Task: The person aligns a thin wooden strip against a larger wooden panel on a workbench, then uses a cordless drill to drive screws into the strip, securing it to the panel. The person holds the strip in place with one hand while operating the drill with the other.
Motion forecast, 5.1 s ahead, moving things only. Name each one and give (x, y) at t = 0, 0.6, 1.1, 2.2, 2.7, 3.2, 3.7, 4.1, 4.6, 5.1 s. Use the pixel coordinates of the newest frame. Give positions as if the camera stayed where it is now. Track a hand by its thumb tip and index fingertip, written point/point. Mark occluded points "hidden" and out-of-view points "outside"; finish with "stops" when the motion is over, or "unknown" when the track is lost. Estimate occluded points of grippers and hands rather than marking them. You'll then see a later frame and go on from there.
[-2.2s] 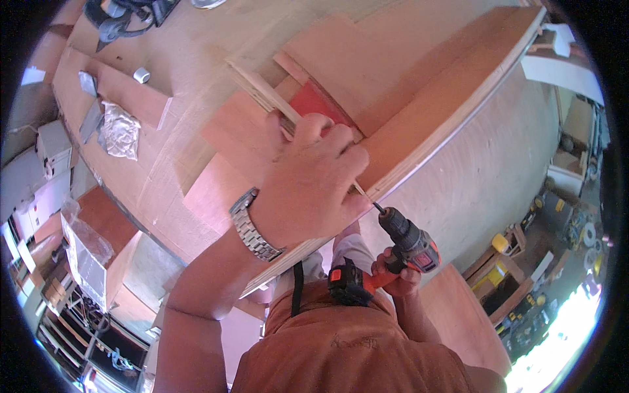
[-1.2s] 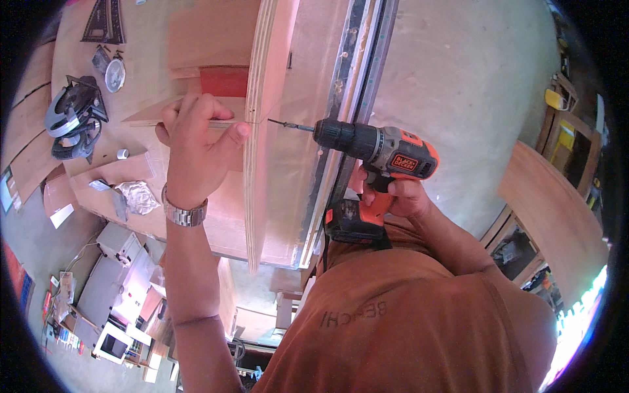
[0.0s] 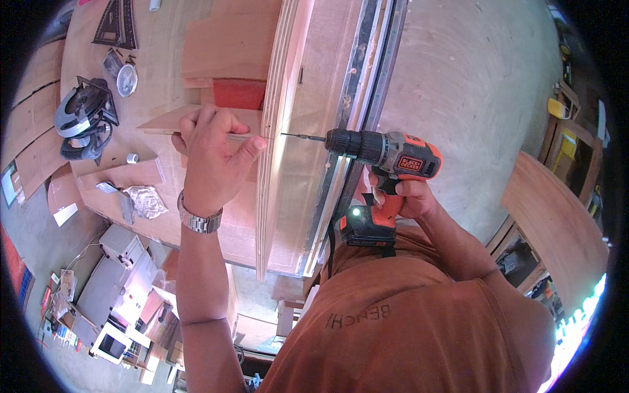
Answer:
orange and black cordless drill: (393, 160) (394, 157) (393, 159) (396, 160) (395, 160) (395, 160) (393, 159) (393, 158) (402, 160) (406, 159)
left hand: (270, 142)/(237, 135) (260, 143)/(237, 134) (266, 142)/(239, 136) (272, 143)/(241, 136) (272, 143)/(242, 136) (271, 143)/(242, 136) (271, 144)/(243, 134) (275, 149)/(252, 133) (288, 150)/(259, 131) (289, 149)/(260, 128)
right hand: (399, 188)/(376, 162) (399, 184)/(375, 164) (398, 185)/(374, 164) (403, 190)/(380, 169) (401, 189)/(379, 166) (401, 189)/(378, 164) (400, 191)/(377, 169) (407, 190)/(382, 171) (418, 187)/(391, 171) (420, 185)/(393, 174)

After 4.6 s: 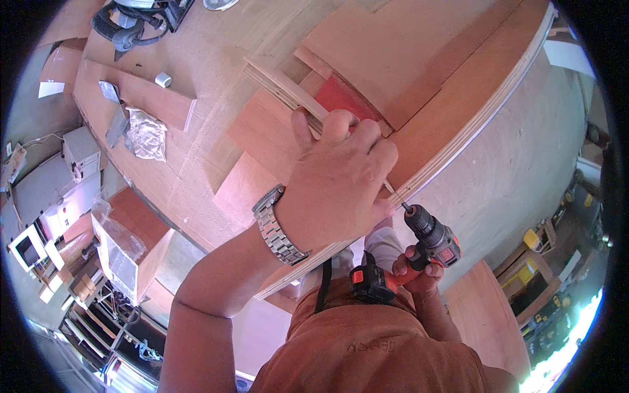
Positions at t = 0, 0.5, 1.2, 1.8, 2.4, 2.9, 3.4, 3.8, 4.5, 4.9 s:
small plywood panel: (307, 105) (306, 103) (314, 112) (322, 115) (317, 112) stops
left hand: (384, 204)/(378, 173) (387, 204)/(381, 172) (351, 173)/(364, 163) (367, 192)/(349, 162) (352, 191)/(348, 161) (355, 194)/(344, 160) (347, 187)/(341, 161) (345, 185)/(342, 158) (349, 185)/(345, 159) (352, 187)/(343, 159)
right hand: (431, 271)/(416, 247) (433, 270)/(415, 251) (426, 268)/(407, 244) (424, 269)/(408, 246) (426, 267)/(407, 245) (428, 256)/(407, 236) (427, 258)/(408, 236) (427, 256)/(409, 233) (424, 260)/(408, 236) (422, 259)/(408, 236)

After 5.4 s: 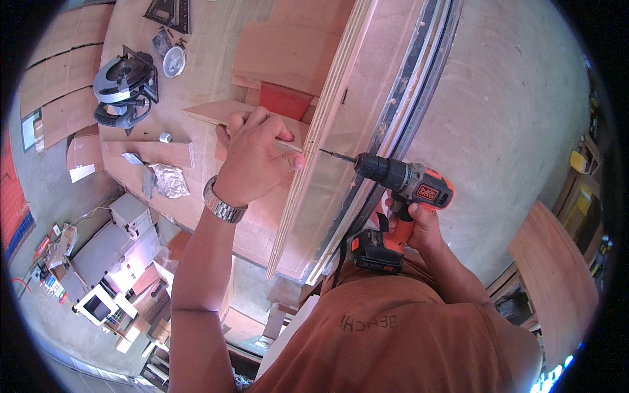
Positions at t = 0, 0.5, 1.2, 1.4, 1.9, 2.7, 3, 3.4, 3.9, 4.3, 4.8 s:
orange and black cordless drill: (411, 184) (412, 184) (411, 186) (411, 184) (413, 184) (413, 183) (413, 184) (413, 183) (415, 184) (417, 187) (426, 193)
left hand: (299, 161)/(281, 142) (298, 160)/(281, 143) (300, 163)/(280, 144) (299, 160)/(280, 141) (298, 158)/(284, 141) (299, 154)/(295, 141) (297, 154)/(294, 143) (299, 155)/(294, 145) (298, 155)/(297, 145) (303, 160)/(299, 146) (311, 167)/(295, 150)
right hand: (414, 206)/(399, 188) (412, 207)/(400, 188) (414, 206)/(398, 190) (413, 205)/(399, 188) (415, 206)/(400, 187) (416, 204)/(399, 190) (416, 204)/(398, 191) (416, 204)/(398, 192) (418, 206)/(401, 190) (420, 208)/(403, 192) (428, 213)/(411, 199)

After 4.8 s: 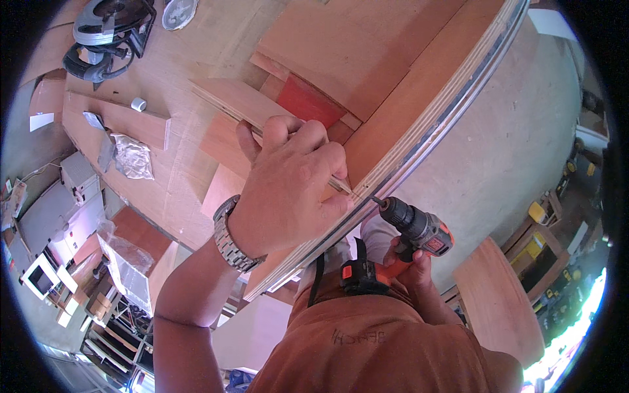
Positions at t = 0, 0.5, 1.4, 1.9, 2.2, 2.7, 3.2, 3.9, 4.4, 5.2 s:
small plywood panel: (265, 117) (262, 115) (270, 123) (273, 121) (272, 121) (273, 118) (274, 120) (271, 120) (260, 114) (288, 121)
left hand: (338, 200)/(329, 179) (345, 199)/(338, 176) (327, 185)/(321, 170) (313, 175)/(300, 161) (311, 173)/(296, 158) (309, 174)/(295, 160) (311, 175)/(296, 161) (327, 184)/(317, 168) (351, 196)/(347, 160) (193, 79)/(238, 67)

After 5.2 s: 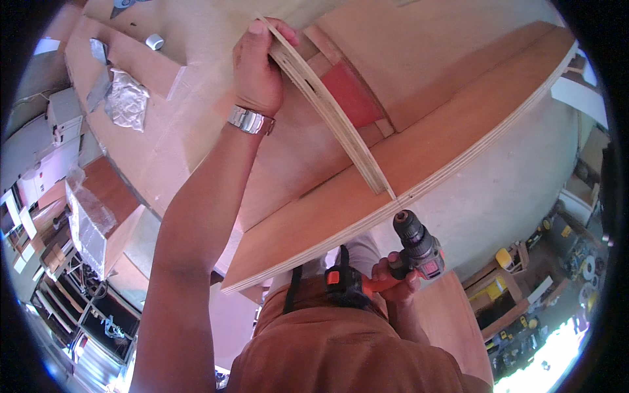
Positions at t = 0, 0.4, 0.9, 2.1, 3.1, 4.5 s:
small plywood panel: (326, 106) (329, 106) (326, 108) (329, 107) (339, 106) (340, 106)
left hand: (243, 23)/(290, 32) (256, 23)/(287, 35) stops

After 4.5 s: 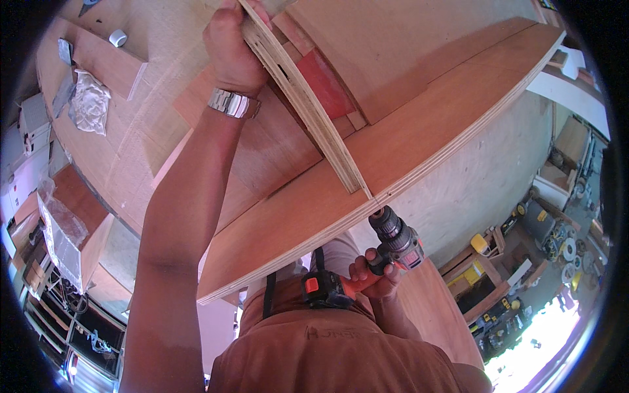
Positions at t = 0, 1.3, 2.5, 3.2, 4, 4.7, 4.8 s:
orange and black cordless drill: (398, 247) (398, 247) (391, 252) (392, 257) (388, 257) (398, 252) (400, 251)
small plywood panel: (308, 98) (307, 97) (285, 98) (264, 85) (229, 76) (291, 101) (295, 103)
left hand: (216, 9)/(253, 19) (216, 8)/(255, 18) (183, 6)/(228, 13) outside outside/(216, 5) (194, 11)/(244, 14) (187, 14)/(240, 12)
right hand: (392, 269)/(370, 255) (393, 269)/(369, 257) (385, 273)/(363, 255) (382, 281)/(369, 254) (380, 276)/(366, 245) (389, 276)/(367, 258) (392, 276)/(368, 258)

